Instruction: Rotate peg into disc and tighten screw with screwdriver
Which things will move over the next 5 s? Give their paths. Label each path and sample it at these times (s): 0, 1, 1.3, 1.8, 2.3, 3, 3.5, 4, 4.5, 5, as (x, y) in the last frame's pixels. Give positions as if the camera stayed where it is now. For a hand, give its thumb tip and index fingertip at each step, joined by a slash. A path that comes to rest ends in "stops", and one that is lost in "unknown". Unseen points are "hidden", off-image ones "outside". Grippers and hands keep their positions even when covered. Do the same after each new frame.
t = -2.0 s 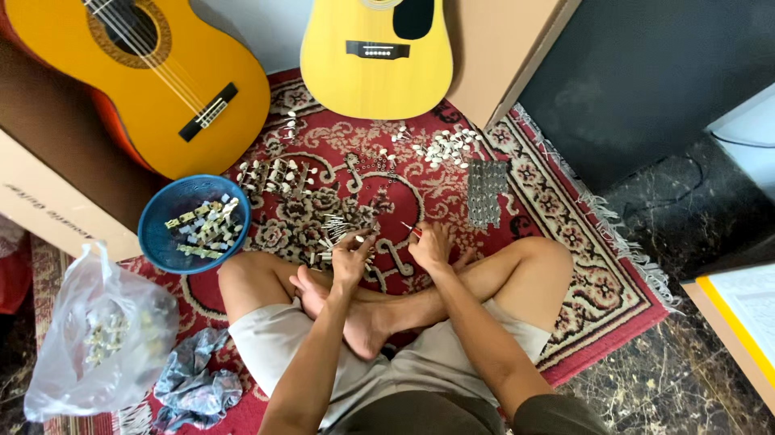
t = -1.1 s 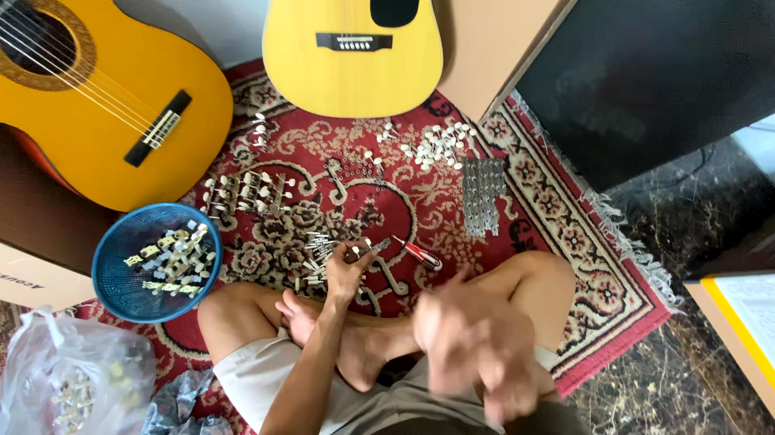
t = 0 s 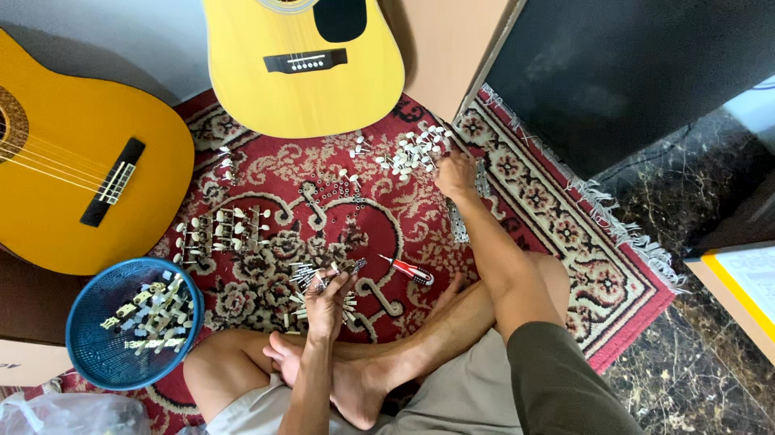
metal tuner plate with white pegs: (343, 272) (350, 271) (345, 272) (349, 271) (351, 271) (348, 277) (342, 272) (341, 266) (329, 268) (311, 263)
tuning peg with white knob: hidden (372, 273) (370, 265) (364, 279) (365, 283) (365, 286) (357, 283) (359, 276) (346, 267) (328, 261)
left hand: (346, 275)/(337, 272) (342, 267)/(336, 264) (331, 269)/(330, 266) (348, 272)/(341, 262) (353, 273)/(344, 260) (354, 275)/(339, 265) (349, 273)/(335, 265) (352, 282)/(332, 263) (340, 282)/(321, 267) (326, 273)/(312, 264)
right hand: (436, 175)/(439, 171) (366, 280)/(362, 272) (369, 272)/(365, 264) (366, 281)/(364, 276) (363, 280)/(363, 283) (364, 282)/(360, 284) (356, 288)/(355, 281) (359, 286)/(363, 280) (374, 252)/(377, 252) (369, 245)/(370, 246)

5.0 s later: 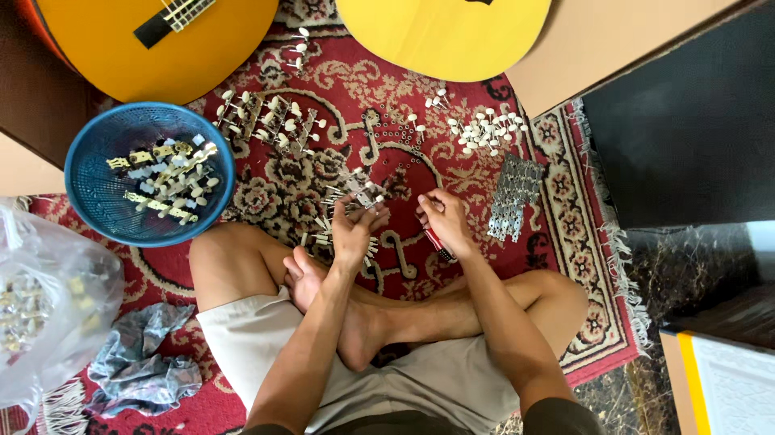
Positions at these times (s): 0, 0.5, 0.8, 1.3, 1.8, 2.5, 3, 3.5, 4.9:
metal tuner plate with white pegs: (361, 193) (364, 196) (323, 184) (294, 176) (315, 171) (399, 211) (400, 212) (400, 212) (374, 203)
tuning peg with white knob: (379, 199) (380, 201) (348, 192) (319, 179) (338, 181) (408, 225) (408, 226) (412, 220) (390, 213)
left hand: (374, 210)/(359, 195) (374, 211)/(359, 196) (344, 205)/(339, 198) (317, 192)/(311, 191) (331, 193)/(329, 192) (401, 234)/(404, 225) (402, 234)/(405, 225) (404, 233)/(400, 224) (383, 223)/(386, 225)
right hand: (421, 200)/(419, 202) (444, 192)/(444, 190) (428, 197)/(428, 192) (349, 197)/(350, 189) (343, 186)/(343, 179) (404, 230)/(402, 226) (407, 230)/(407, 225) (404, 235)/(404, 231) (415, 195)/(416, 190)

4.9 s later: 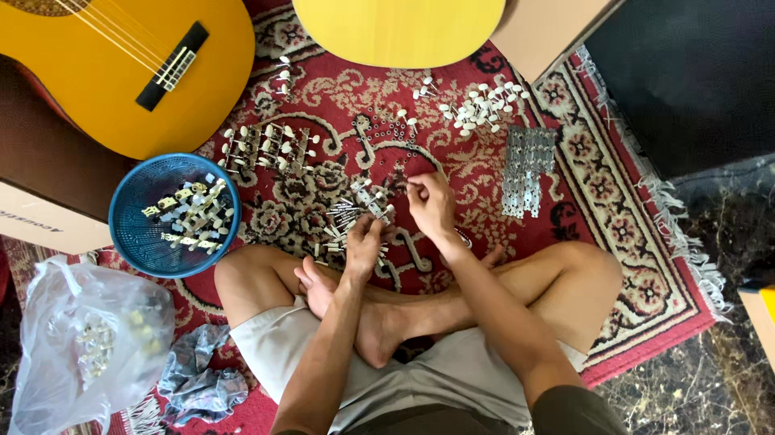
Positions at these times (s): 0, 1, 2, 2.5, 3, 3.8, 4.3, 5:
right hand: (410, 188)/(409, 182) (379, 166)/(380, 158) (399, 223)/(395, 228) (396, 229)/(392, 232) (420, 203)/(419, 198) (427, 196)/(429, 189) (399, 228)/(398, 226) (396, 227)/(393, 228)

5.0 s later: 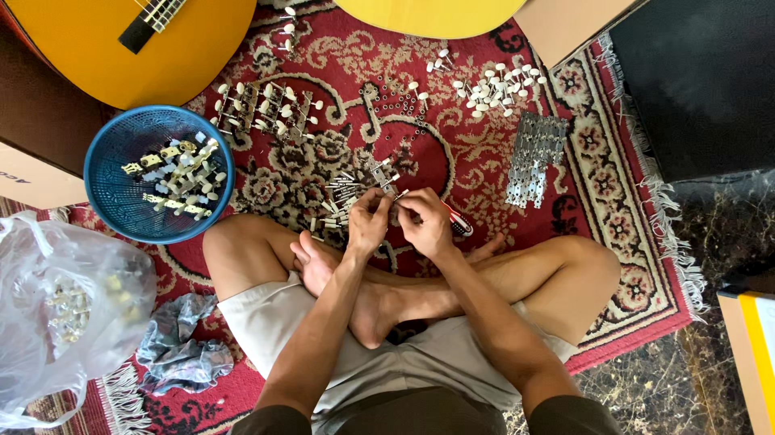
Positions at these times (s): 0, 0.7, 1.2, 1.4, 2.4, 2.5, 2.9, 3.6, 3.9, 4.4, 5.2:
right hand: (400, 206)/(398, 206) (400, 206)/(403, 200) (397, 208)/(401, 201) (398, 210)/(400, 200) (423, 183)/(426, 177) (424, 184)/(424, 180) (413, 190)/(413, 186) (399, 206)/(402, 201) (401, 205)/(403, 198) (401, 205)/(402, 200) (428, 189)/(428, 191)

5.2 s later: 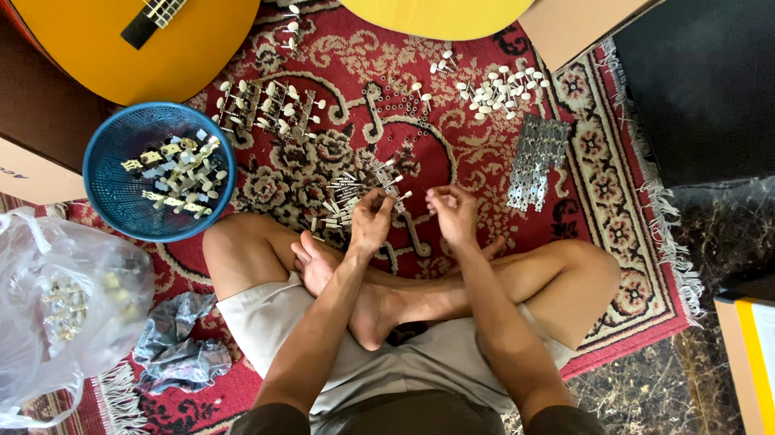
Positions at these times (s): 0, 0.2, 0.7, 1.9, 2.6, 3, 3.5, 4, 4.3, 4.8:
red-handled screwdriver: (461, 221) (461, 221) (461, 221) (461, 221) (447, 216) (439, 213) (418, 229) stops
right hand: (430, 193)/(430, 195) (450, 188)/(450, 187) (451, 147)/(456, 142) (398, 204)/(400, 199) (429, 190)/(433, 196) (439, 220)/(440, 207) (428, 229)/(428, 219) (425, 227)/(426, 218) (426, 227)/(427, 218) (422, 230)/(421, 222)

